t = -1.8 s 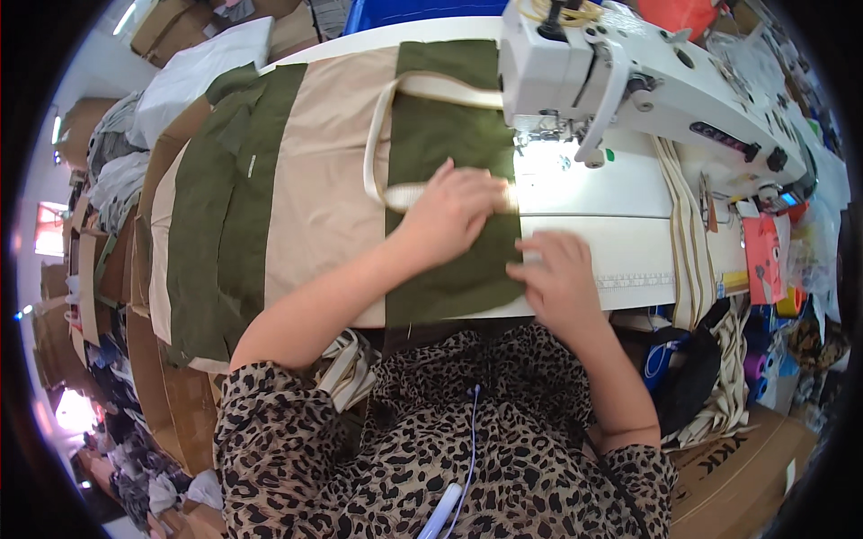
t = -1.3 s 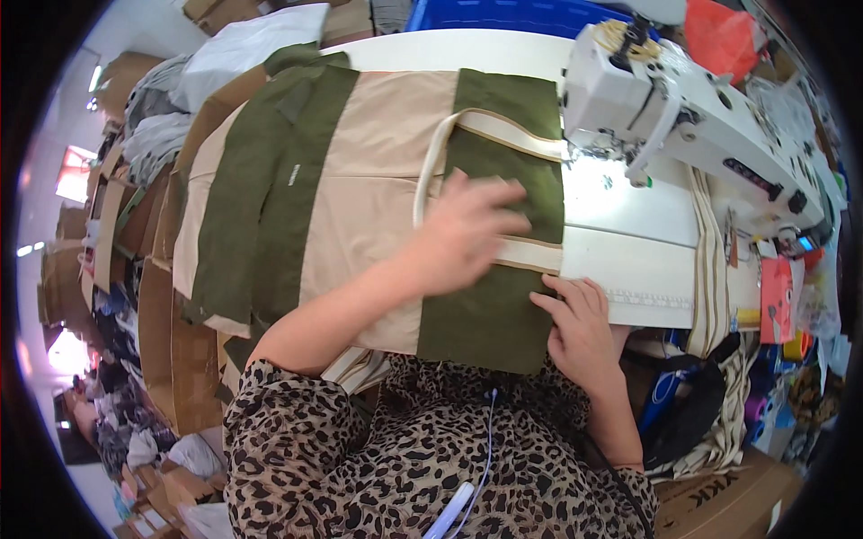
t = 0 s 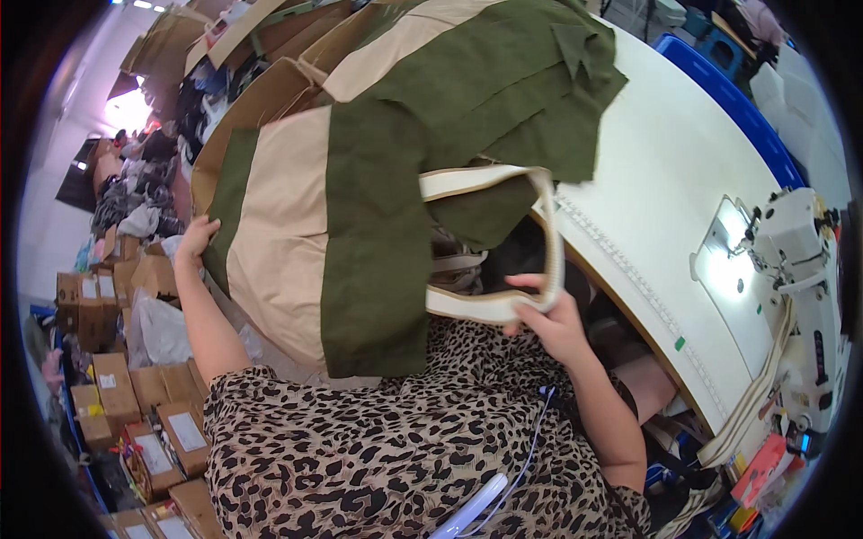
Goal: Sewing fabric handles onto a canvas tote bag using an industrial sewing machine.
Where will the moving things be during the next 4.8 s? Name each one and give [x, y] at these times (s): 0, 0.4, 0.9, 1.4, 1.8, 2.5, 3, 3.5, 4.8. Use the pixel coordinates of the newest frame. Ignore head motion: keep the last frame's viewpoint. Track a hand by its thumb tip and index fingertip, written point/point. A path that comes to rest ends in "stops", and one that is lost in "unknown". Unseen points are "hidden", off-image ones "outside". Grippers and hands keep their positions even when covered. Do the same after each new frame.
green and beige tote panel with handle: [317, 240] [322, 272] [319, 203] [319, 203] [319, 203] [319, 203] hidden hidden hidden
green and beige tote panel: [452, 67] [452, 67] [452, 67] [449, 71] [506, 152] [560, 188] [595, 199] [623, 202] [613, 201]
cream webbing strap with tan edges: hidden hidden hidden hidden hidden hidden [751, 398] [719, 326] [640, 251]
left hand: [224, 219]/[231, 219] [247, 273]/[247, 275] [272, 179]/[253, 168] [494, 73]/[486, 69] [608, 255]/[608, 250] [617, 268]/[651, 232] [624, 279]/[660, 245] [703, 350]/[710, 309] [682, 255]/[692, 244]
right hand: [518, 306]/[513, 282] [480, 268]/[479, 263] [485, 292]/[484, 276] [510, 312]/[502, 287] [600, 319]/[626, 283] [656, 301]/[683, 279] [749, 383]/[759, 385] [659, 391]/[669, 383] [628, 359]/[645, 332]

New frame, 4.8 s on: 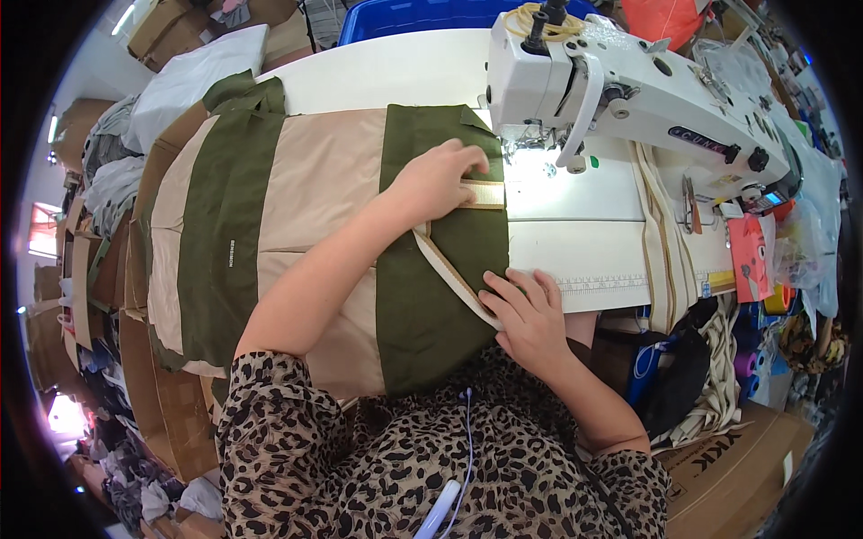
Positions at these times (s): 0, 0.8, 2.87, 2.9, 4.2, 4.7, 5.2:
green and beige tote panel: [353, 243] [361, 239] [369, 227] [369, 226] [370, 213] [371, 227] [371, 227]
cream webbing strap with tan edges: [425, 240] [430, 255] [438, 228] [438, 228] [439, 201] [441, 205] [419, 198]
left hand: [470, 198]/[473, 178] [482, 208]/[489, 197] [493, 184]/[496, 174] [494, 184]/[497, 174] [486, 157]/[498, 156] [490, 285]/[506, 270] [452, 258]/[465, 245]
right hand: [500, 323]/[487, 296] [493, 328]/[486, 298] [505, 307]/[495, 274] [505, 307]/[495, 274] [508, 280]/[507, 263] [520, 319]/[524, 283] [510, 319]/[523, 304]

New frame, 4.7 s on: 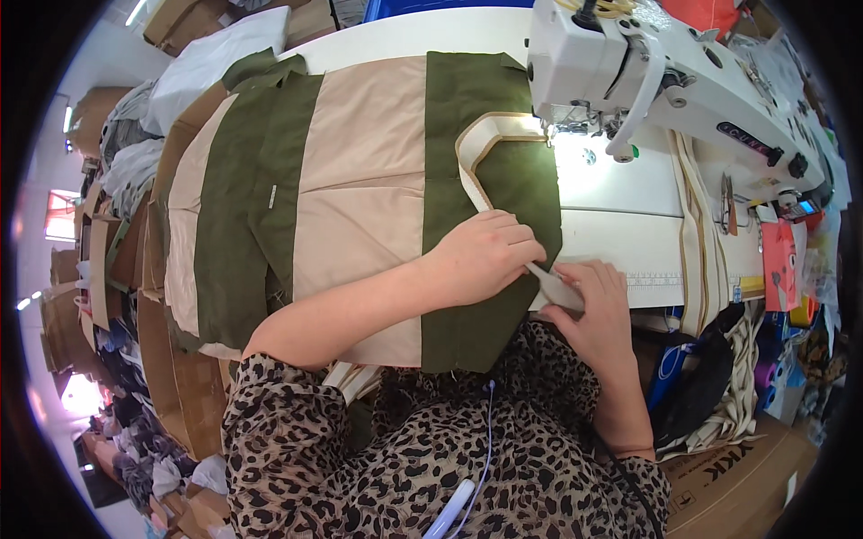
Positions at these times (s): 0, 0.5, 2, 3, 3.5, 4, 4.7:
green and beige tote panel: [398, 209] [398, 209] [398, 201] [399, 169] [401, 156] [401, 154] [403, 140]
cream webbing strap with tan edges: [472, 186] [449, 178] [392, 170] [387, 128] [390, 119] [390, 114] [397, 92]
left hand: [522, 273]/[539, 258] [483, 243]/[497, 230] [513, 257]/[541, 242] [510, 207]/[532, 195] [513, 195]/[531, 185] [514, 191]/[531, 180] [519, 166]/[532, 156]
right hand: [550, 310]/[558, 272] [541, 310]/[555, 295] [547, 311]/[551, 286] [549, 265]/[542, 239] [555, 259]/[547, 237] [554, 256]/[546, 232] [557, 246]/[551, 213]

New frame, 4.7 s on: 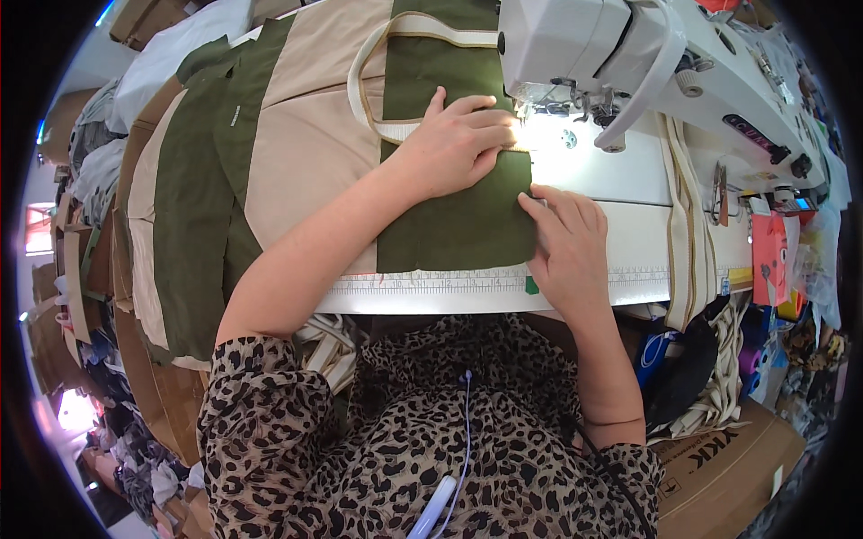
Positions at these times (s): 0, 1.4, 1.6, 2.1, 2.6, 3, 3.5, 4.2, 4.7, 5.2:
green and beige tote panel: [361, 128] [444, 125] [456, 117] [285, 256] [262, 309] [194, 404] [272, 417] [240, 459] stops
green and beige tote panel: [178, 202] [178, 202] [178, 202] [178, 202] [178, 202] [178, 202] [178, 202] [178, 202] [173, 223] [282, 221]
cream webbing strap with tan edges: [356, 74] [368, 52] [373, 48] [331, 181] [353, 238] [325, 307] [341, 334] [329, 357] [329, 357] hidden
left hand: [491, 151]/[506, 140] [486, 129]/[502, 121] [493, 133]/[507, 120] [473, 241]/[501, 231] [273, 173]/[250, 162] [150, 402]/[148, 386] [237, 438]/[237, 438] [233, 281]/[196, 264] [245, 207]/[228, 205] [434, 230]/[421, 183]
right hand: [533, 238]/[527, 203] [523, 205]/[526, 197] [525, 204]/[528, 196] [513, 289]/[517, 268] [416, 289]/[410, 268] [410, 357]/[389, 291] [345, 334]/[345, 332] [370, 344]/[361, 325] [416, 330]/[395, 306] [477, 312]/[460, 285]

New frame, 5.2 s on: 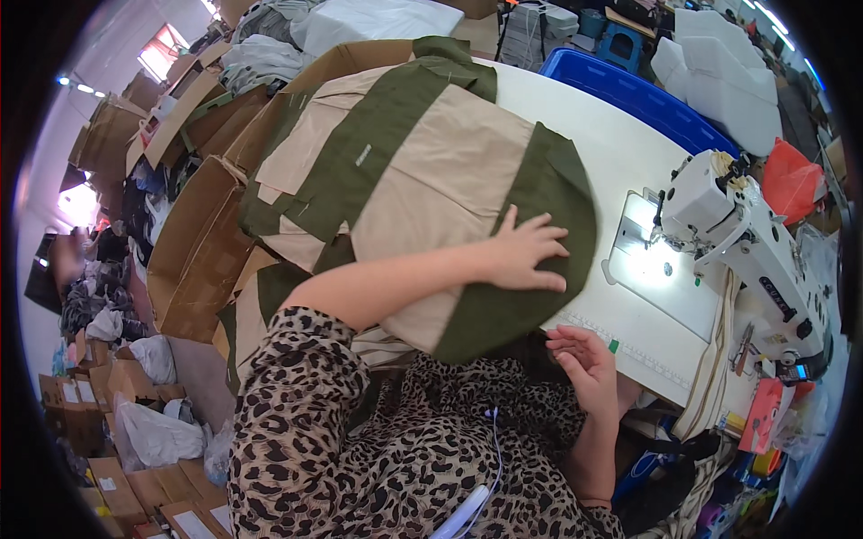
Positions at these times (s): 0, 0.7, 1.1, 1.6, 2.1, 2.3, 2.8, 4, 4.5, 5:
green and beige tote panel: [452, 209] [503, 252] [486, 256] [513, 247] [513, 247] [513, 247] [513, 247] [494, 244] stops
cream webbing strap with tan edges: hidden hidden hidden [714, 356] [629, 322] [576, 339] [556, 271] [536, 284] [523, 270] [532, 252]
left hand: [554, 285]/[559, 250] [384, 224]/[364, 176] [369, 185]/[362, 140] [474, 240]/[501, 192] [643, 326]/[638, 300] [645, 307]/[637, 309] [611, 254]/[610, 247] [589, 266]/[604, 261] [588, 267]/[602, 262] [589, 266]/[609, 265]
right hand: [559, 356]/[559, 330] [558, 357]/[580, 321] [554, 350]/[575, 316] [702, 354]/[716, 352] [560, 400]/[560, 386] [486, 440]/[473, 430] [589, 359]/[596, 354] [577, 369]/[582, 365] [517, 403]/[516, 373] [576, 364]/[583, 348]

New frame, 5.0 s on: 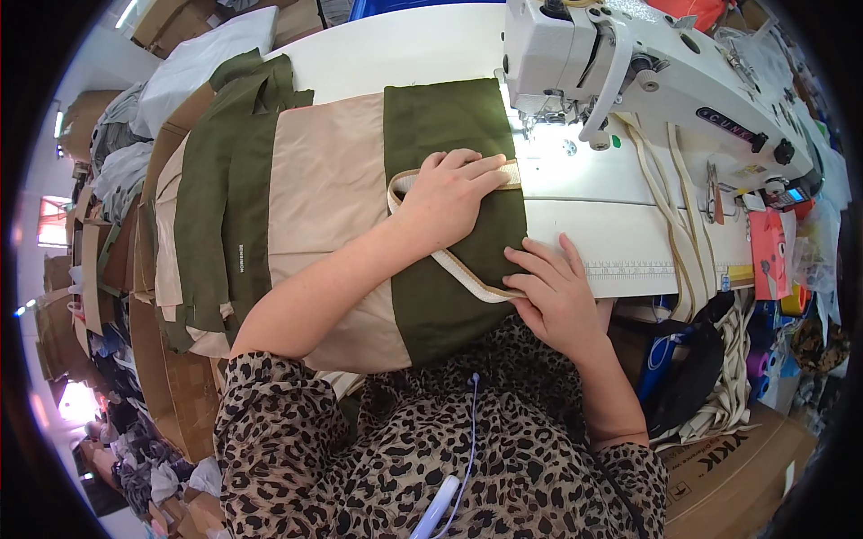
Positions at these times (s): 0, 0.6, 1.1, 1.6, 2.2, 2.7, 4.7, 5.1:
green and beige tote panel: [371, 226] [366, 223] [372, 213] [374, 212] [374, 211] [380, 211] [381, 204] [381, 199]
cream webbing strap with tan edges: [402, 216] [403, 209] [410, 189] [410, 185] [413, 187] [417, 184] [418, 165] [416, 148]
left hand: [475, 192]/[499, 177] [487, 190]/[499, 178] [496, 177]/[504, 168] [500, 178]/[505, 167] [501, 179]/[508, 168] [507, 175]/[512, 167] [504, 155]/[516, 151] [500, 138]/[516, 134]
right hand: [515, 303]/[511, 284] [519, 308]/[507, 288] [517, 295]/[511, 273] [519, 291]/[514, 272] [522, 292]/[519, 276] [527, 289]/[523, 275] [531, 272]/[525, 253] [528, 250]/[522, 235]

